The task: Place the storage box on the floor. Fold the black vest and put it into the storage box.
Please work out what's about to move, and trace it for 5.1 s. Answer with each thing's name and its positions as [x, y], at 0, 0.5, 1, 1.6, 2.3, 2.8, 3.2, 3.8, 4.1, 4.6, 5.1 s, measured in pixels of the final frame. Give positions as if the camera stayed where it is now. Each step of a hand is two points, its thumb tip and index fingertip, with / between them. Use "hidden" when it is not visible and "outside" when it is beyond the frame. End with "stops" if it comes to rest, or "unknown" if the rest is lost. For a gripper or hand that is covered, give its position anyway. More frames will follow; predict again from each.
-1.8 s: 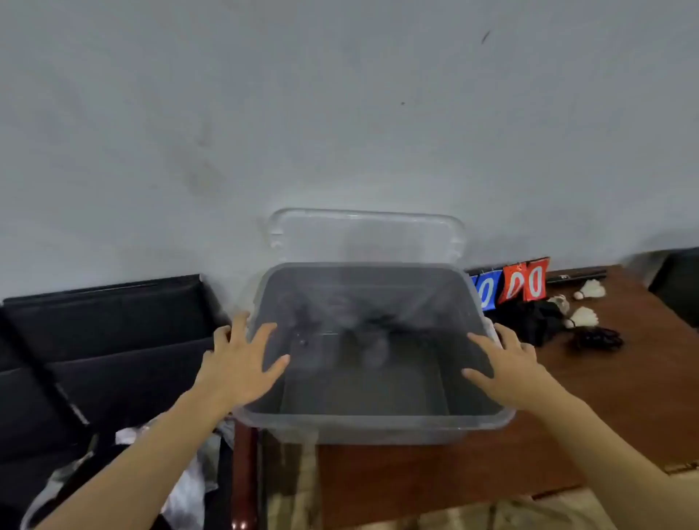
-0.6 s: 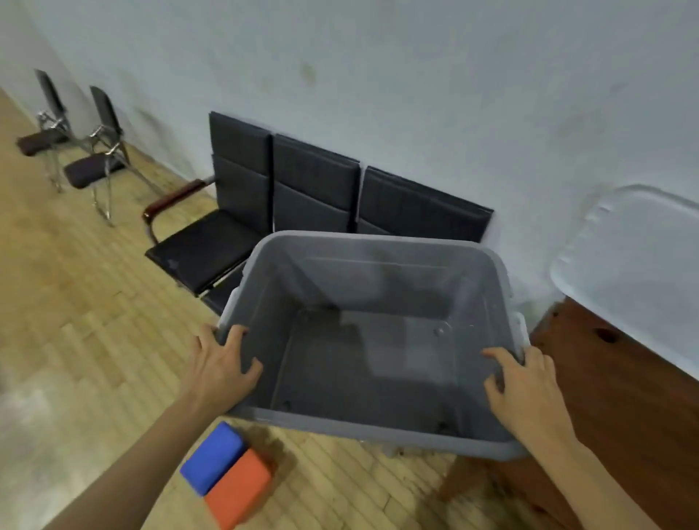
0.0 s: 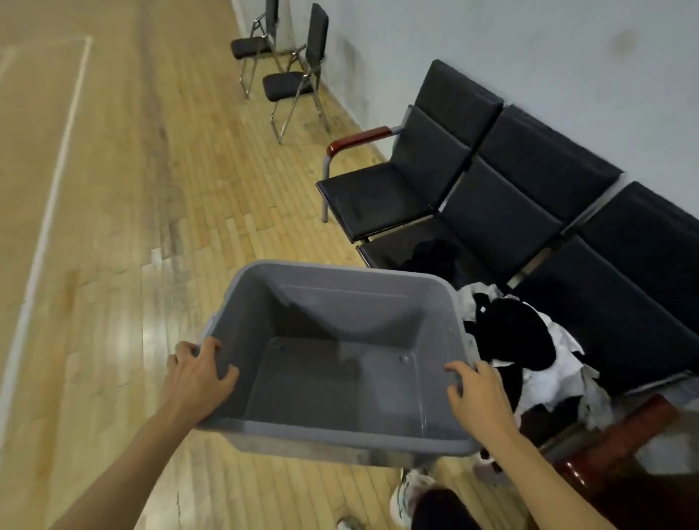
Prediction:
gray plastic storage box: [343, 361] [282, 242] [266, 241] [289, 293] [311, 290] [304, 283] [304, 283] [304, 283] hidden hidden hidden
black vest: [433, 259] [433, 259] [433, 259] [433, 259] [433, 259] [433, 259] [433, 259] [433, 259] [433, 259] [430, 266] [447, 274]
left hand: [231, 372]/[213, 352] [196, 274]/[179, 268] [199, 253]/[189, 252] [241, 298]/[236, 297] [270, 299]/[270, 294] [348, 257]/[352, 251] [427, 246]/[429, 236] [447, 273]/[458, 259] [444, 292]/[457, 279] [445, 288]/[445, 282] [475, 264]/[478, 254]
right hand: [454, 384]/[447, 366] [371, 220]/[362, 214] [326, 215]/[316, 209] [337, 289]/[328, 277] [338, 282]/[346, 275] [376, 246]/[379, 239] [491, 263]/[500, 255] [465, 288]/[473, 283] [454, 291]/[462, 283] [452, 294]/[460, 283] [458, 280]/[472, 279]

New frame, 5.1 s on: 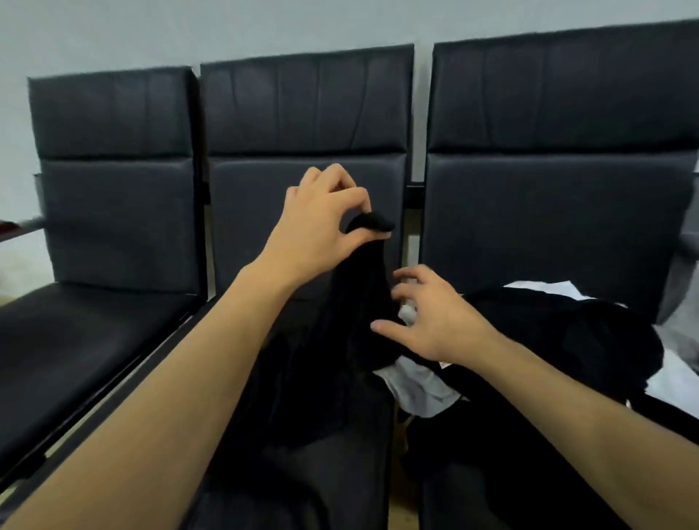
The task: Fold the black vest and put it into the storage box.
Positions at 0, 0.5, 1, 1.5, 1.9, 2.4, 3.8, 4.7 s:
black vest: [333, 339] [375, 343] [377, 291] [333, 193] [350, 284] [376, 270] [408, 300] [421, 317]
left hand: [389, 233]/[365, 222] [277, 68]/[244, 111] outside outside [285, 122]/[291, 98] [324, 49]/[327, 28] [355, 115]/[352, 131] [379, 93]/[369, 110]
right hand: [370, 325]/[385, 304] [466, 207]/[489, 198] [511, 97]/[529, 82] [517, 14]/outside [430, 171]/[407, 166] [475, 70]/[467, 82] [500, 133]/[496, 144] [507, 92]/[513, 85]

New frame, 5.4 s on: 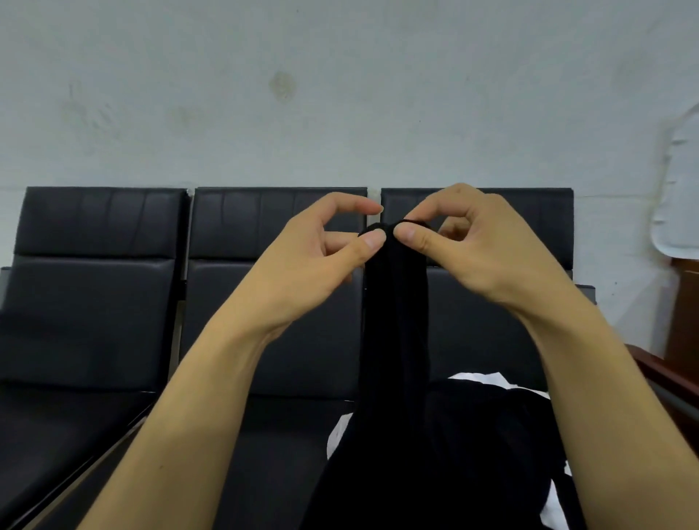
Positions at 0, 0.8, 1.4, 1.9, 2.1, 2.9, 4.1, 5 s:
black vest: [388, 410] [415, 417] [419, 324] [438, 312] [444, 291] [367, 308] [394, 400] [355, 387]
left hand: [382, 230]/[385, 209] [393, 328]/[369, 302] [404, 324]/[375, 307] [433, 361]/[422, 366] [434, 363]/[422, 351] [314, 298]/[342, 295] [345, 292]/[361, 254] [278, 281]/[287, 259]
right hand: [398, 225]/[402, 229] [415, 221]/[418, 214] [426, 74]/[455, 68] [458, 48]/[489, 44] outside [492, 31]/[521, 31] [425, 331]/[426, 347] [435, 249]/[424, 242]

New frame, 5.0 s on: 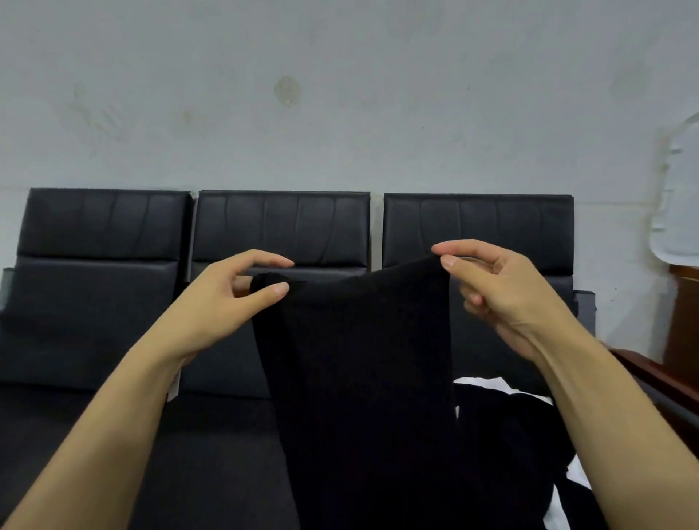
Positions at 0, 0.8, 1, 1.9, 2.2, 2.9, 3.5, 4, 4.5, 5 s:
black vest: [366, 393] [416, 381] [432, 379] [298, 339] [261, 358] outside outside outside outside outside
left hand: [288, 287]/[296, 266] [320, 320]/[304, 304] [321, 344]/[340, 315] [225, 229]/[226, 226] [182, 326]/[185, 319] [186, 507]/[183, 507] outside/[219, 520] outside outside outside/[213, 481]
right hand: [442, 258]/[431, 250] [479, 250]/[469, 242] [485, 249]/[474, 239] [373, 234]/[371, 233] [348, 306]/[346, 307] [317, 469]/[318, 471] [303, 485]/[319, 462] outside/[298, 492] outside outside/[221, 511]

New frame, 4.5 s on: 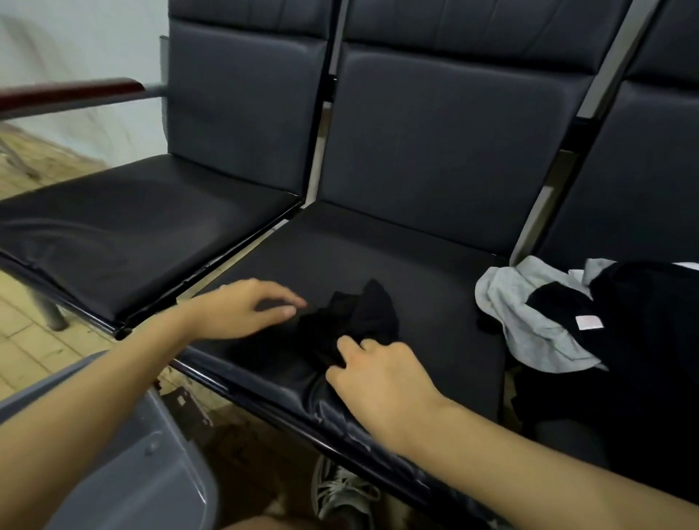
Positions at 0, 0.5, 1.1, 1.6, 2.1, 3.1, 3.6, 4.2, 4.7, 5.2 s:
black vest: [352, 328] [367, 340] [473, 263] [445, 302] [408, 339] [392, 332] [214, 328] outside [60, 521] [160, 509]
left hand: [301, 315]/[310, 311] [334, 339]/[381, 277] [409, 239]/[406, 221] [381, 237]/[387, 229] [346, 336]/[368, 326] [357, 321]/[351, 306] [195, 345]/[190, 259] outside [58, 516]/[65, 455] [146, 498]/[139, 454]
right hand: [369, 380]/[343, 357] [397, 323]/[393, 306] [508, 174]/[504, 159] [522, 205]/[524, 197] [481, 329]/[472, 323] [416, 325]/[433, 315] [216, 302]/[214, 263] [24, 452]/outside [156, 404]/[124, 364] [172, 370]/[145, 349]

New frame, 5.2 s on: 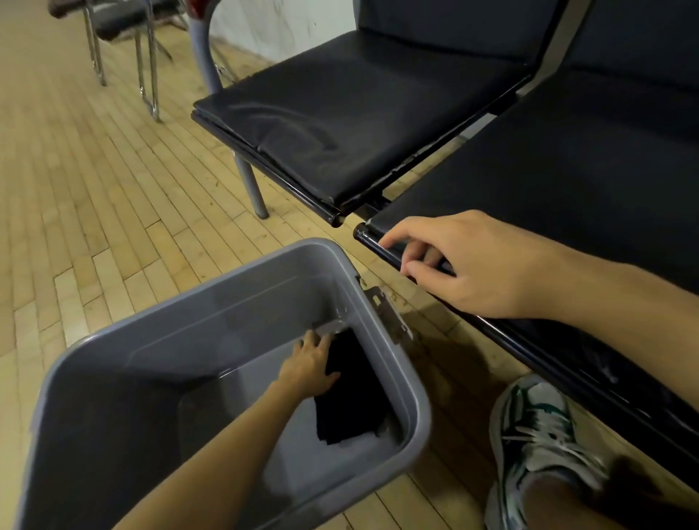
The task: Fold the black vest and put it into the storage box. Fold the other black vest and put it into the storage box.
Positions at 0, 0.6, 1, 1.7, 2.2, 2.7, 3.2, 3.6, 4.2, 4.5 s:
black vest: [349, 388] [344, 412] hidden hidden hidden hidden hidden hidden hidden hidden
left hand: [337, 374]/[330, 336] [347, 344]/[355, 281] unknown
right hand: [406, 267]/[377, 238] [546, 306]/[485, 256] unknown

